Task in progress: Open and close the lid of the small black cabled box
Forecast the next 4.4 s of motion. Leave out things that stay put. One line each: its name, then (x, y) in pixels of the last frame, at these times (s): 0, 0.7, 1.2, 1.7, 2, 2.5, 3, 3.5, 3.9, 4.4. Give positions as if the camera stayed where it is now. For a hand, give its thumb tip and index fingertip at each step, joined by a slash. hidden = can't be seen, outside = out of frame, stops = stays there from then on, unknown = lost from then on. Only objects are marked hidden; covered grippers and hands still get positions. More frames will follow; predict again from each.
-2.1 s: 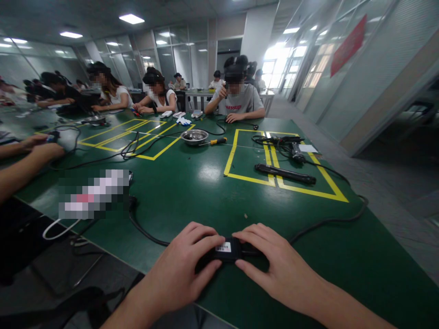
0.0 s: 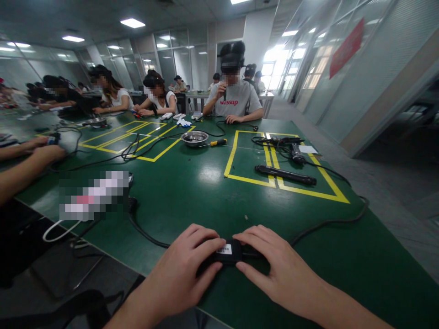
black box lid with white label: (224, 250) (224, 249) (223, 251) (224, 251) (224, 251) (220, 244) (207, 222) stops
left hand: (216, 261)/(230, 248) (215, 261)/(231, 248) (215, 260)/(230, 248) (215, 260)/(230, 248) (216, 260)/(231, 248) (209, 250)/(223, 240) (196, 234)/(203, 236) (204, 249)/(214, 254) (202, 252)/(213, 252) (198, 251)/(211, 256)
right hand: (241, 261)/(229, 245) (240, 261)/(228, 245) (240, 262)/(228, 244) (241, 262)/(229, 245) (241, 262)/(229, 244) (242, 264)/(231, 235) (243, 254)/(238, 256) (244, 253)/(238, 254) (250, 250)/(242, 254) (252, 253)/(246, 260)

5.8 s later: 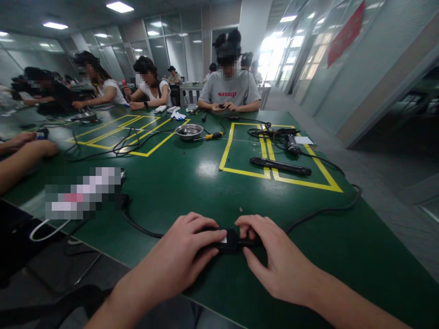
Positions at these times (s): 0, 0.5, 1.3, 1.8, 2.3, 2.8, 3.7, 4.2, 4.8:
black box lid with white label: (221, 239) (219, 237) (208, 215) (208, 215) (208, 215) (208, 215) (208, 214) (220, 240) (219, 240)
left hand: (215, 250)/(235, 240) (213, 246)/(228, 233) (195, 239)/(201, 244) (195, 238)/(203, 243) (196, 240)/(206, 241) (192, 241)/(200, 247) (199, 224)/(211, 214) (210, 250)/(229, 239) (210, 253)/(226, 240)
right hand: (249, 247)/(234, 232) (247, 246)/(237, 239) (240, 242)/(236, 245) (240, 239)/(233, 245) (240, 238)/(235, 244) (245, 239)/(239, 248) (246, 248)/(233, 231) (237, 251)/(229, 238) (237, 251)/(228, 236)

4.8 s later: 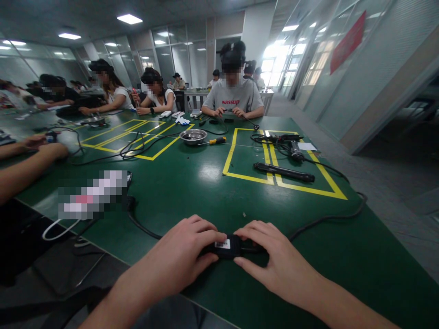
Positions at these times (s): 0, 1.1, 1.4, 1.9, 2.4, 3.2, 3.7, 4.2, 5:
black box lid with white label: (223, 245) (216, 218) (216, 218) (216, 218) (216, 218) (224, 244) (221, 246) (221, 246) (218, 222)
left hand: (213, 257)/(229, 245) (203, 241)/(207, 246) (200, 241)/(205, 249) (199, 242)/(209, 247) (205, 228)/(219, 226) (214, 252)/(233, 243) (212, 253)/(229, 242) (212, 252)/(228, 243) (203, 237)/(210, 243)
right hand: (240, 256)/(231, 241) (245, 244)/(236, 245) (251, 244)/(246, 252) (250, 248)/(243, 253) (249, 248)/(244, 257) (243, 262)/(233, 237) (239, 258)/(228, 242) (239, 258)/(228, 241) (243, 251)/(237, 253)

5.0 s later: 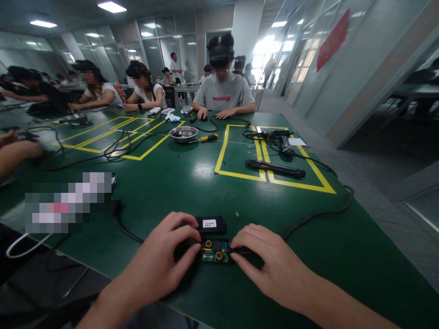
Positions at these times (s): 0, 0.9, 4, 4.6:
black box lid with white label: (210, 224) (210, 225) (215, 247) (213, 238)
left hand: (195, 241)/(202, 246) (189, 248)/(195, 258) (205, 255)/(220, 243) (201, 248)/(213, 238)
right hand: (236, 252)/(230, 255) (240, 250)/(234, 257) (249, 270)/(228, 242) (232, 231)/(225, 228)

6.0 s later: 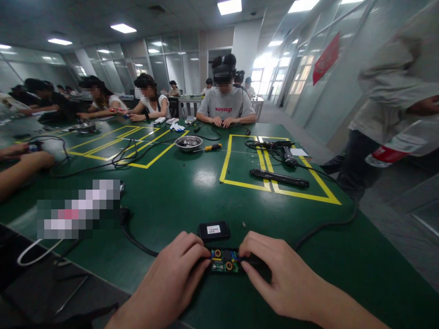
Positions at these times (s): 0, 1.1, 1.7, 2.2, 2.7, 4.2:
black box lid with white label: (214, 230) (214, 230) (214, 230) (214, 230) (214, 230) (225, 255)
left hand: (204, 256)/(212, 264) (196, 264)/(214, 265) (196, 262)/(214, 263) (197, 258)/(213, 260) (199, 246)/(217, 244) (218, 263)/(232, 244)
right hand: (247, 261)/(242, 266) (254, 267)/(247, 266) (254, 267)/(249, 268) (253, 267)/(251, 269) (252, 268)/(250, 264) (238, 271)/(234, 252)

